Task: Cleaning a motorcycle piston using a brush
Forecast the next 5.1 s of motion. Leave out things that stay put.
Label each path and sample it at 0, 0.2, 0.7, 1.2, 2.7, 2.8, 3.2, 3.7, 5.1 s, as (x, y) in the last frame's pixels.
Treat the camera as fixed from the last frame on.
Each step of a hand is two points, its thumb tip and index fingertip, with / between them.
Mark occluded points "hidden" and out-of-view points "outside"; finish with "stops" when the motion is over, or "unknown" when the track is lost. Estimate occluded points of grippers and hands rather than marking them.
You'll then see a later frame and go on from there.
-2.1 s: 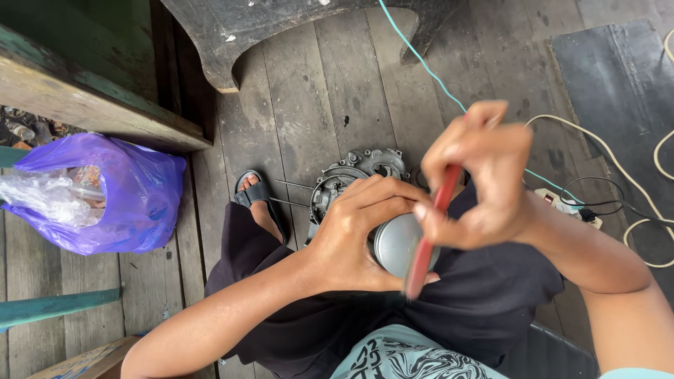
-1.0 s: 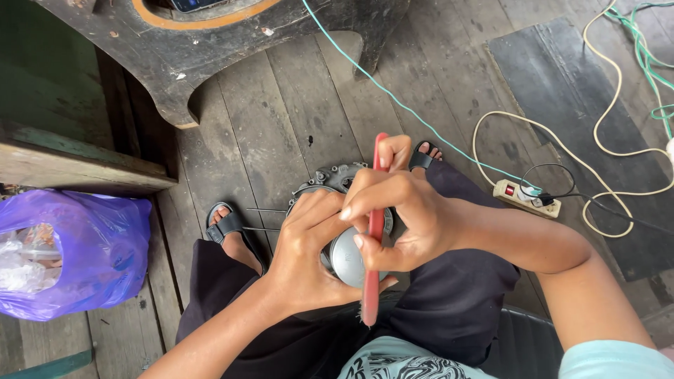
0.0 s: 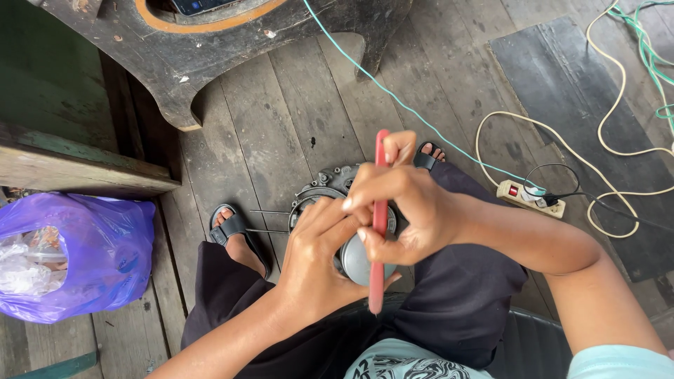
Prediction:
silver metal piston: (363, 260) (361, 249) (363, 253) (360, 257) (327, 257) (338, 262) (344, 253) (308, 231) (334, 246)
red-handled brush: (379, 221) (385, 199) (379, 197) (380, 207) hidden (269, 53) (314, 129) (407, 172) (382, 202)
left hand: (389, 280)/(378, 228) (387, 272)/(374, 214) (387, 276)/(373, 221) (384, 283)/(374, 225) (323, 248)/(348, 220) (345, 272)/(352, 223) (373, 289)/(361, 226) (343, 260)/(324, 216) (357, 250)/(338, 213)
right hand: (362, 225)/(352, 203) (368, 201)/(363, 166) (367, 192)/(371, 136) (363, 215)/(363, 185) unknown

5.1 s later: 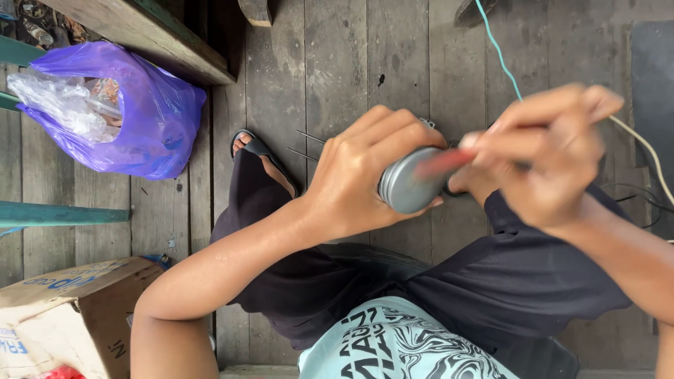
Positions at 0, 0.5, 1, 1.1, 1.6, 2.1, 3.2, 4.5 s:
silver metal piston: (413, 181) (417, 182) (418, 184) (418, 185) (414, 190) (411, 188) (414, 195) (413, 194)
red-handled brush: (484, 149) (496, 147) (496, 162) (479, 187) (482, 186) (482, 185) (519, 150) (506, 156)
left hand: (433, 195)/(436, 144) (439, 207)/(444, 151) (441, 207)/(446, 153) (444, 203)/(445, 156) (451, 209)/(445, 162) (450, 198)/(442, 160) (445, 213)/(447, 164) (443, 212)/(442, 165)
right hand: (466, 149)/(468, 144) (469, 157)/(504, 144) (471, 169)/(498, 157) (458, 185)/(479, 181) (459, 186)/(479, 181) (458, 184)/(478, 195) (487, 154)/(514, 161) (475, 169)/(499, 160)

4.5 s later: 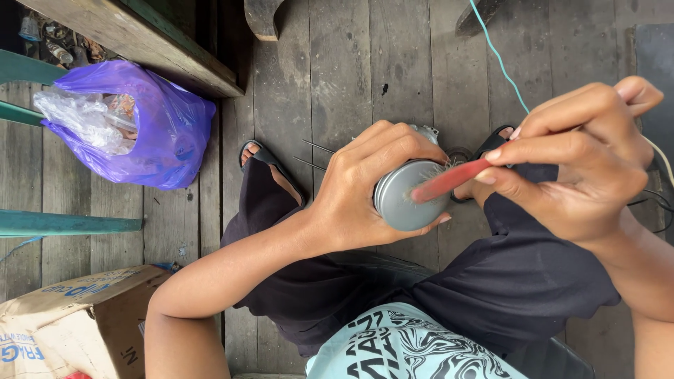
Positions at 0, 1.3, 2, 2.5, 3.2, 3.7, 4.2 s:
silver metal piston: (412, 196) (411, 198) (410, 199) (409, 197) (409, 197) (411, 200) (420, 207)
red-handled brush: (500, 158) (504, 162) (504, 163) (506, 163) (502, 163) (501, 173) (508, 142)
left hand: (441, 213)/(438, 167) (444, 213)/(439, 167) (443, 215)/(440, 167) (444, 211)/(440, 165) (443, 211)/(437, 166) (444, 215)/(440, 167) (452, 224)/(456, 165)
right hand: (470, 171)/(493, 162) (475, 175)/(502, 163) (477, 175)/(505, 163) (476, 176)/(505, 166) (474, 180)/(500, 164) (471, 189)/(496, 175) (499, 150)/(525, 135)

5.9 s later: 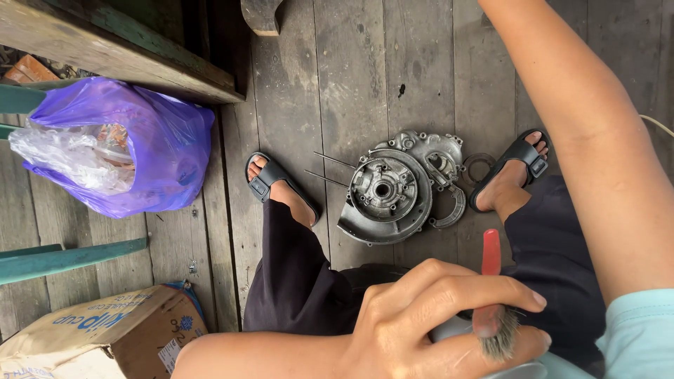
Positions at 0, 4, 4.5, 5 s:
silver metal piston: (495, 363) (475, 338) (482, 368) (478, 332)
red-handled brush: (492, 295) (477, 272) (497, 306) (573, 298)
left hand: (525, 328)/(538, 332) (498, 344)/(513, 312) outside/(542, 356) (505, 348)/(524, 327)
right hand: (398, 29)/(416, 13) (432, 12)/(438, 7) (547, 247)/(469, 216) (592, 321)/(548, 273)

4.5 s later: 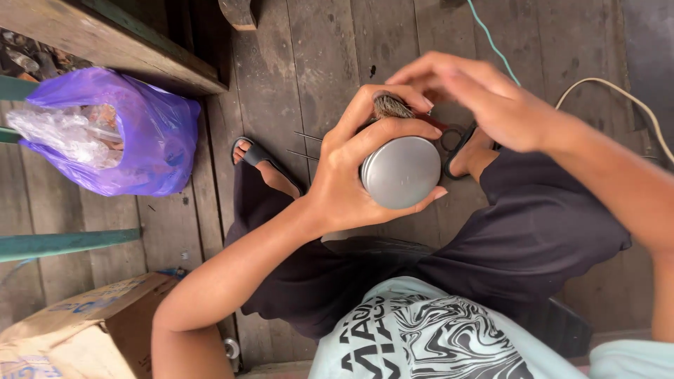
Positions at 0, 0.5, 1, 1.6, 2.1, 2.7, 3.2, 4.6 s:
silver metal piston: (401, 173) (402, 159) (403, 144) (395, 159) (386, 158) (391, 166) stops
red-handled brush: (405, 112) (473, 125) (456, 146) (486, 95) (456, 153) (458, 148) (477, 121) (461, 157)
left hand: (440, 187)/(435, 134) (428, 180)/(429, 132) (442, 159)/(427, 121) (424, 174)/(419, 128) (420, 165)/(407, 128) (407, 169)/(412, 136) (413, 175)/(414, 136) (417, 172)/(415, 140)
right hand: (443, 70)/(396, 82) (482, 129)/(458, 119) (454, 149)/(449, 128) (482, 95)/(523, 74) (441, 163)/(474, 143) (447, 154)/(474, 137) (469, 122)/(509, 104) (448, 170)/(476, 145)

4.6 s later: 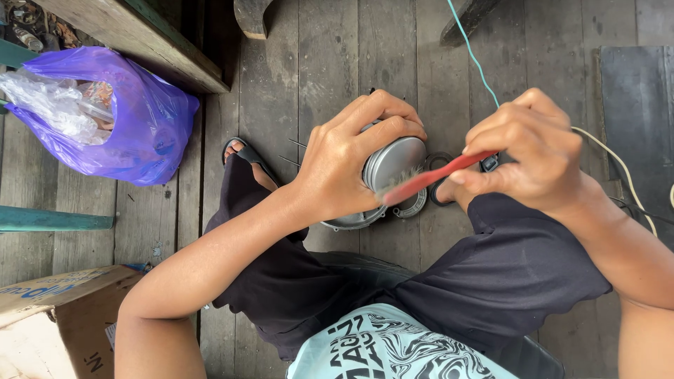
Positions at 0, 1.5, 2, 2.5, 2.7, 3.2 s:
red-handled brush: (458, 164) (468, 146) (477, 134) (470, 145) (453, 163) (461, 145)
right hand: (445, 176)/(473, 154) (455, 152)/(483, 137) (464, 143)/(499, 121) (455, 149)/(488, 132) (440, 169)/(464, 150) (450, 148)/(478, 131)

